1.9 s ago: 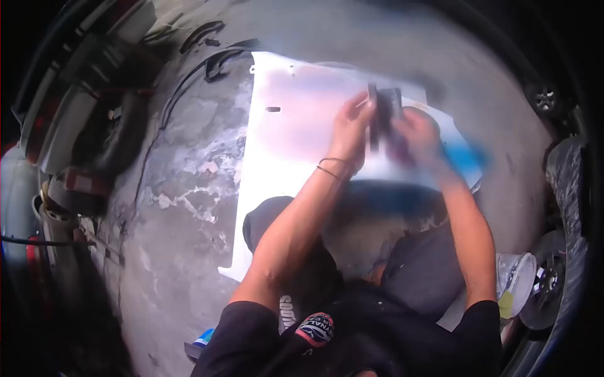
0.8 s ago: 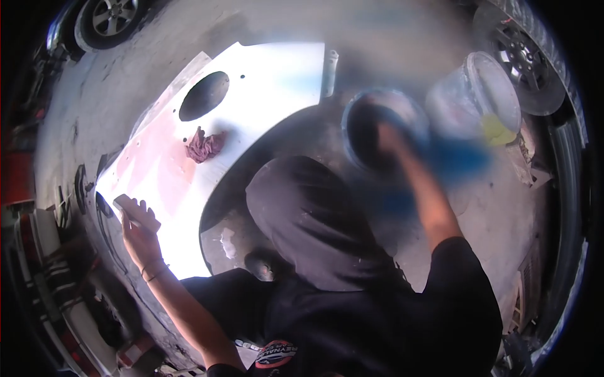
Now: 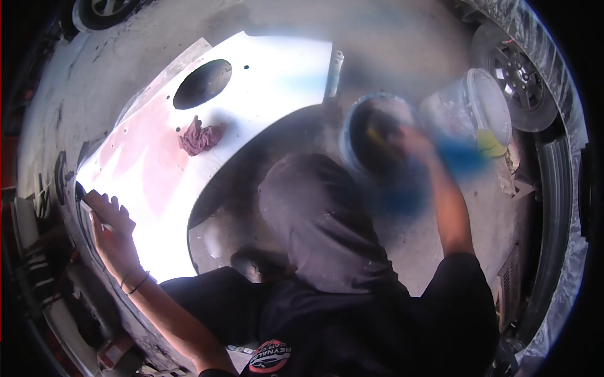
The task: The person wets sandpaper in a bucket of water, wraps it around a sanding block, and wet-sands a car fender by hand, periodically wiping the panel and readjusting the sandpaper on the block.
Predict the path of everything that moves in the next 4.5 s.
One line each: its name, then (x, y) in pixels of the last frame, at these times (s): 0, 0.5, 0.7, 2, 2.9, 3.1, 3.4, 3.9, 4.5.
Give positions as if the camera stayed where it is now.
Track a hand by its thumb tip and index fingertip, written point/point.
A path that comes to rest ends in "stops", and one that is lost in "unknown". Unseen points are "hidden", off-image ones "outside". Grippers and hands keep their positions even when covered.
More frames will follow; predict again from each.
rectangular sanding block: (108, 211) (107, 218) (112, 211) (135, 225) (135, 200) (136, 197) (126, 205) (110, 228) (146, 210)
dark sandpaper sheet with yellow backing: (382, 136) (377, 130) (378, 145) (325, 54) hidden hidden hidden (408, 125) (335, 69)
left hand: (95, 211)/(99, 196) (93, 219)/(98, 206) (96, 212)/(102, 199) (123, 220)/(114, 190) (124, 189)/(114, 178) (125, 186)/(116, 175) (112, 198)/(103, 184) (97, 224)/(87, 206) (137, 202)/(127, 173)
right hand: (388, 137)/(389, 133) (380, 146)/(383, 129) (384, 132)/(383, 127) (332, 48)/(337, 36) (374, 141)/(376, 136) (366, 156)/(370, 148) (369, 145)/(378, 135) (406, 121)/(400, 120) (332, 66)/(334, 52)

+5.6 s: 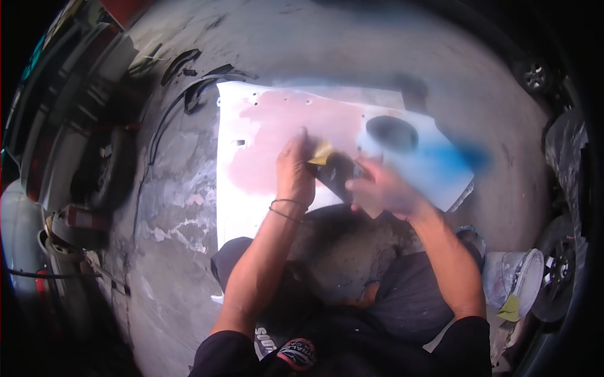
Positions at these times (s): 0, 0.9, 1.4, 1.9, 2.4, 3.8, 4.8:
rectangular sanding block: (368, 196) (350, 168) (354, 171) (349, 168) (331, 167) (273, 181) (266, 180)
dark sandpaper sheet with yellow backing: (332, 168) (324, 166) (331, 174) (334, 178) (324, 173) (273, 187) (263, 182)
left hand: (301, 130)/(315, 135) (296, 148)/(309, 140) (317, 154)/(343, 156) (316, 157)/(340, 147) (298, 163)/(324, 141) (243, 185)/(260, 146) (242, 186)/(250, 155)
right hand: (349, 186)/(341, 169) (355, 177)/(352, 157) (371, 151)/(344, 155) (344, 177)/(355, 151) (334, 179)/(337, 151) (291, 203)/(287, 172) (282, 198)/(274, 167)

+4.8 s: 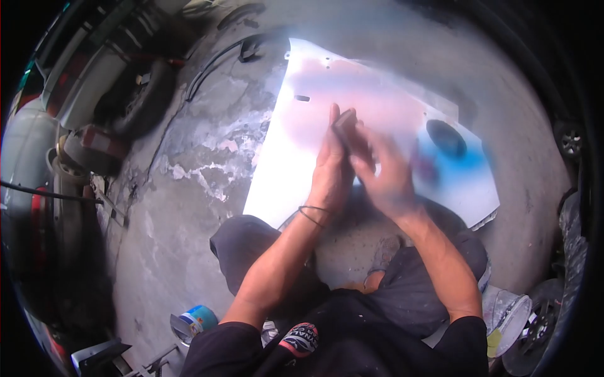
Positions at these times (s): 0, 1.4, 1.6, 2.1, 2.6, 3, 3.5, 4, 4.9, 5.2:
rectangular sanding block: (351, 135) (374, 128) (405, 137) (476, 272) (477, 239) (473, 191) (317, 152) (283, 122) (288, 87) (287, 98)
dark sandpaper sheet with yellow backing: (347, 137) (373, 130) (405, 138) (476, 272) (477, 239) (473, 191) (317, 152) (283, 122) (288, 87) (287, 98)
left hand: (334, 131)/(335, 108) (369, 129)/(364, 98) (396, 140)/(386, 99) (382, 129)/(384, 113) (286, 105)/(276, 98) (290, 154)/(265, 136) (283, 155)/(262, 140) (280, 154)/(261, 142) stops
right hand: (360, 158)/(363, 126) (379, 152)/(390, 123) (397, 159)/(405, 135) (476, 269)/(477, 271) (456, 274)/(459, 274) (465, 198)/(467, 179) (325, 158)/(315, 143) (286, 131)/(280, 119) (287, 94)/(285, 83) (287, 105)/(287, 96)

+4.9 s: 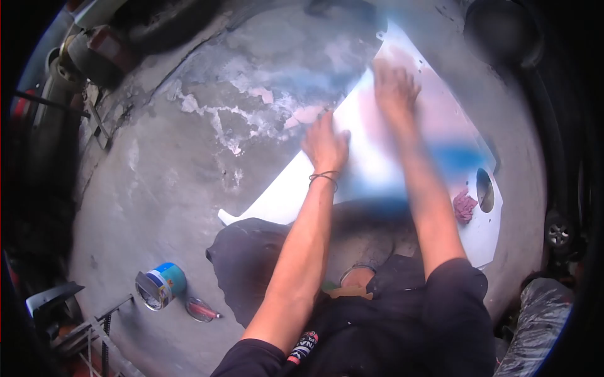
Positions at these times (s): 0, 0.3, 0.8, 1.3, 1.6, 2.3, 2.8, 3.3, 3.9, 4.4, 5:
rectangular sanding block: (384, 71) (379, 81) (367, 90) (362, 108) (369, 88) (380, 82) (375, 88) (360, 108) (380, 88) (372, 137) (378, 169)
dark sandpaper sheet with yellow backing: (384, 71) (379, 81) (367, 90) (360, 109) (369, 88) (378, 82) (372, 87) (360, 108) (380, 88) (372, 137) (378, 171)
left hand: (346, 136)/(329, 116) (345, 137)/(329, 115) (344, 136)/(330, 114) (344, 131)/(328, 110) (338, 134)/(329, 114) (337, 133)/(330, 114) (338, 131)/(330, 110) (338, 131)/(330, 109) (333, 133)/(329, 112) (332, 131)/(330, 111) (337, 124)/(330, 110)
right hand: (380, 77)/(382, 65) (377, 88)/(379, 78) (364, 100)/(366, 80) (363, 120)/(363, 99) (363, 98)/(369, 78) (369, 88)/(375, 77) (370, 93)/(377, 84) (361, 113)/(367, 97) (377, 100)/(379, 81) (377, 148)/(367, 132) (384, 178)/(379, 165)

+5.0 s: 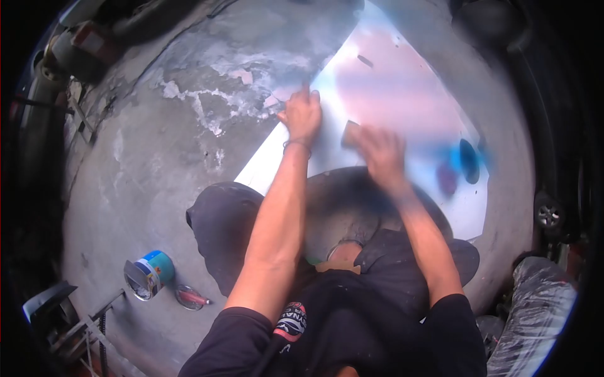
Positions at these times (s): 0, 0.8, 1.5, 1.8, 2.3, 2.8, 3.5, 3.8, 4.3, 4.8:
rectangular sanding block: (356, 136) (372, 140) (407, 97) (370, 86) (361, 66) (362, 70) (380, 102) (381, 74) (348, 103) (334, 103)
dark sandpaper sheet with yellow backing: (356, 138) (372, 140) (407, 97) (370, 86) (361, 66) (362, 71) (379, 103) (381, 74) (348, 103) (334, 103)
left hand: (313, 94)/(307, 82) (324, 103)/(305, 82) (321, 106)/(303, 82) (319, 106)/(303, 83) (319, 106)/(306, 82) (320, 107)/(305, 85) (322, 103)/(306, 83) (319, 104)/(304, 82) (318, 104)/(305, 83) (315, 92)/(307, 86)
right hand: (363, 145)/(357, 131) (386, 142)/(391, 128) (403, 106)/(410, 95) (369, 95)/(367, 81) (365, 77)/(358, 63) (369, 80)/(364, 67) (385, 111)/(379, 98) (380, 82)/(379, 69) (348, 113)/(343, 98) (336, 112)/(333, 97)

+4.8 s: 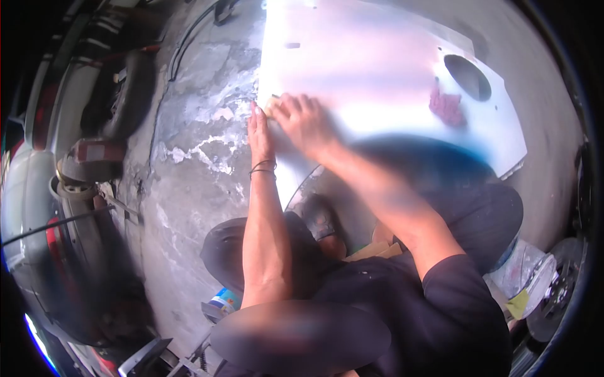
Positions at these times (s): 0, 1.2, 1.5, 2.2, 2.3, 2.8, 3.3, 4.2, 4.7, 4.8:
rectangular sanding block: (277, 107) (282, 48) (282, 53) (275, 53) (269, 98) (280, 121) (301, 105) (320, 116) (404, 90) (417, 86)
dark sandpaper sheet with yellow backing: (277, 107) (279, 50) (280, 54) (275, 53) (269, 98) (280, 121) (302, 107) (320, 116) (404, 90) (417, 86)
left hand: (257, 109)/(256, 103) (251, 110)/(253, 102) (250, 110)/(253, 102) (254, 113)/(259, 104) (249, 113)/(258, 101) (256, 116)/(257, 103) (246, 110)/(255, 102) (247, 110)/(259, 102) (257, 86)/(260, 79) (279, 58)/(275, 49)
right hand: (285, 113)/(273, 103) (283, 54)/(281, 42) (282, 61)/(279, 47) (281, 63)/(275, 50) (277, 109)/(265, 96) (294, 129)/(277, 118) (324, 106)/(295, 104) (340, 122)/(316, 113) (409, 106)/(406, 86) (421, 105)/(422, 83)

